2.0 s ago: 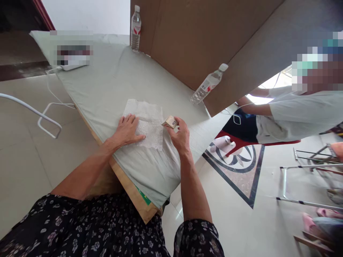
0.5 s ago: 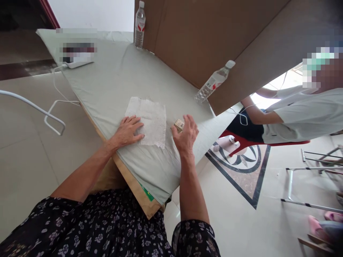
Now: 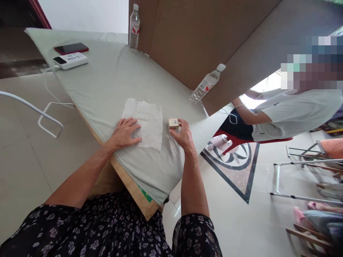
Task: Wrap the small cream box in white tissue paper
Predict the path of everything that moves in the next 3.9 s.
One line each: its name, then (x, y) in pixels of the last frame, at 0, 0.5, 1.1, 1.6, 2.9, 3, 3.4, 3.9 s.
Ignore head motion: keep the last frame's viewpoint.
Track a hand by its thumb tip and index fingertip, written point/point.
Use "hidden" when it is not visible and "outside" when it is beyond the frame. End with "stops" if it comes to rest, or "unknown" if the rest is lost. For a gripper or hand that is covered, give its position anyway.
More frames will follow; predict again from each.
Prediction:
small cream box: (173, 124) (169, 119) (143, 123) (144, 122) (143, 130) (144, 130) hidden hidden
left hand: (139, 138)/(140, 127) (139, 137)/(138, 117) (139, 138)/(138, 116) (132, 144)/(134, 130) (141, 126)/(137, 127) (142, 126)/(138, 127) (127, 125)/(126, 121) (125, 126)/(119, 124)
right hand: (170, 130)/(175, 119) (166, 124)/(168, 114) (144, 128)/(142, 117) (146, 149)/(144, 141) (148, 124)/(147, 125) (147, 126)/(145, 125) (138, 133)/(135, 127) (136, 133)/(136, 130)

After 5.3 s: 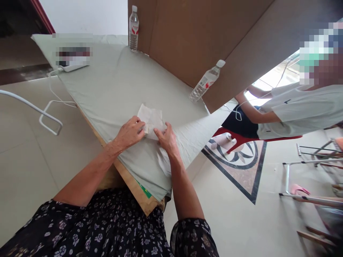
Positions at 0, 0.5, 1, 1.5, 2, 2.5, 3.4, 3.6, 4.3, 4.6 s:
white tissue paper: (151, 121) (149, 118) (146, 117) (145, 119) (147, 120) (148, 120) (144, 130) (142, 127) stops
left hand: (141, 129)/(144, 129) (142, 130)/(144, 129) (143, 130)/(145, 118) (143, 127)/(142, 120) (143, 129)/(146, 117) (144, 129)/(145, 123) (140, 133)/(142, 124) (142, 132)/(143, 124) stops
right hand: (153, 128)/(162, 122) (149, 125)/(158, 115) (146, 128)/(144, 117) (150, 129)/(147, 114) (144, 115)/(149, 116) (145, 116)/(147, 117) (144, 134)/(144, 128) (144, 128)/(143, 126) (146, 131)/(150, 117) (142, 135)/(144, 123)

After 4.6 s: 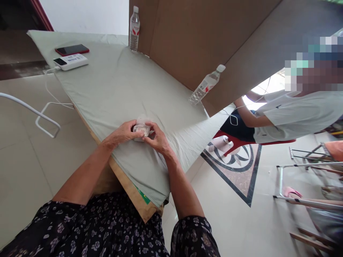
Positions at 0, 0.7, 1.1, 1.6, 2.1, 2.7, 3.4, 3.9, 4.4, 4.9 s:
left hand: (145, 133)/(145, 127) (142, 126)/(143, 126) (139, 127)/(135, 114) (140, 126)/(136, 113) (137, 122)/(136, 114) (135, 121)/(137, 115) (133, 120)/(135, 114) (137, 126)/(138, 116) (134, 124)/(134, 115) (140, 130)/(139, 116)
right hand: (142, 138)/(144, 125) (141, 131)/(145, 122) (141, 125)/(146, 115) (140, 117)/(140, 118) (140, 120)/(140, 121) (140, 133)/(137, 126) (141, 132)/(140, 125) (143, 133)/(144, 122) (146, 131)/(152, 118) (140, 133)/(145, 119)

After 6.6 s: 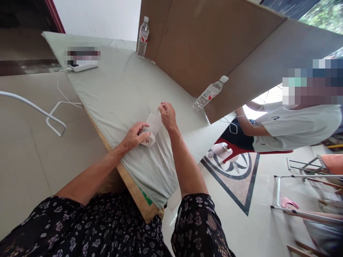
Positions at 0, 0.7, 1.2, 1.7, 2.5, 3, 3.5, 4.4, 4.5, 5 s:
small cream box: hidden hidden (152, 137) (152, 137) (152, 137) (152, 134) (183, 139) stops
white tissue paper: (152, 129) (145, 135) (153, 128) (153, 127) (155, 127) (151, 130) stops
left hand: (148, 134)/(149, 126) (142, 125)/(146, 121) (143, 130)/(141, 130) (129, 127)/(130, 123) (140, 126)/(137, 133) (141, 148)/(143, 133) (142, 147)/(144, 131) (142, 141)/(144, 134) (140, 141)/(143, 135) (138, 144)/(140, 138)
right hand: (159, 106)/(159, 109) (151, 126)/(152, 129) (165, 124)/(161, 127) (173, 126)/(174, 123) (158, 149)/(152, 148) (151, 141)/(152, 131) (181, 140)/(185, 133) (144, 147)/(148, 135) (144, 147)/(148, 135) (178, 141)/(184, 133)

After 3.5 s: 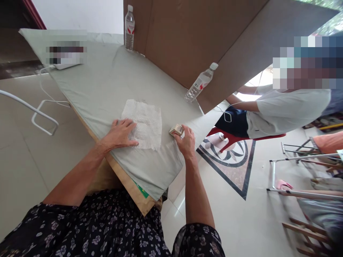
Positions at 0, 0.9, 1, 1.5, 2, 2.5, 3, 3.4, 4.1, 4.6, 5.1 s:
small cream box: (177, 131) (175, 131) (175, 131) (175, 130) (142, 126) (143, 126) (143, 126) (142, 124) (143, 125) (144, 128) (144, 136)
white tissue paper: (143, 124) (143, 124) (143, 124) (143, 124) (143, 124) (143, 124) (143, 124) (143, 124) (143, 124) (145, 117) (145, 124)
left hand: (136, 141)/(137, 126) (136, 135)/(138, 129) (135, 136)/(137, 130) (132, 138)/(134, 132) (133, 138)/(137, 122) (133, 138)/(137, 122) (133, 138)/(138, 122) (132, 138)/(137, 122) (137, 138)/(138, 132) (142, 124)/(141, 125) (142, 130)/(139, 132)
right hand: (175, 132)/(179, 124) (138, 141)/(142, 129) (138, 141)/(142, 129) (172, 133)/(179, 125) (139, 130)/(142, 120) (139, 131)/(141, 120) (141, 131)/(142, 120) (141, 131)/(143, 117) (148, 136)/(147, 137) (147, 125)/(149, 128) (148, 131)/(148, 134)

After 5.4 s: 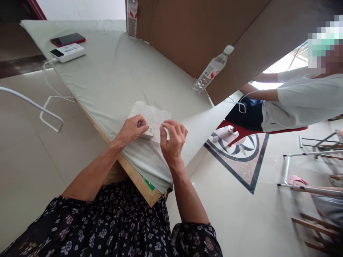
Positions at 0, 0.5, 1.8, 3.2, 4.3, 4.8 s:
white tissue paper: (150, 119) (149, 119) (159, 119) (152, 117) (149, 121) (150, 118)
left hand: (147, 126)/(145, 127) (130, 124)/(132, 117) (145, 125)/(145, 126) (150, 132)/(151, 130) (149, 134)/(151, 121) (149, 134)/(155, 128)
right hand: (157, 127)/(155, 126) (142, 133)/(142, 130) (144, 134)/(144, 119) (152, 126)/(157, 115) (157, 124)/(158, 121) (150, 119)/(155, 120)

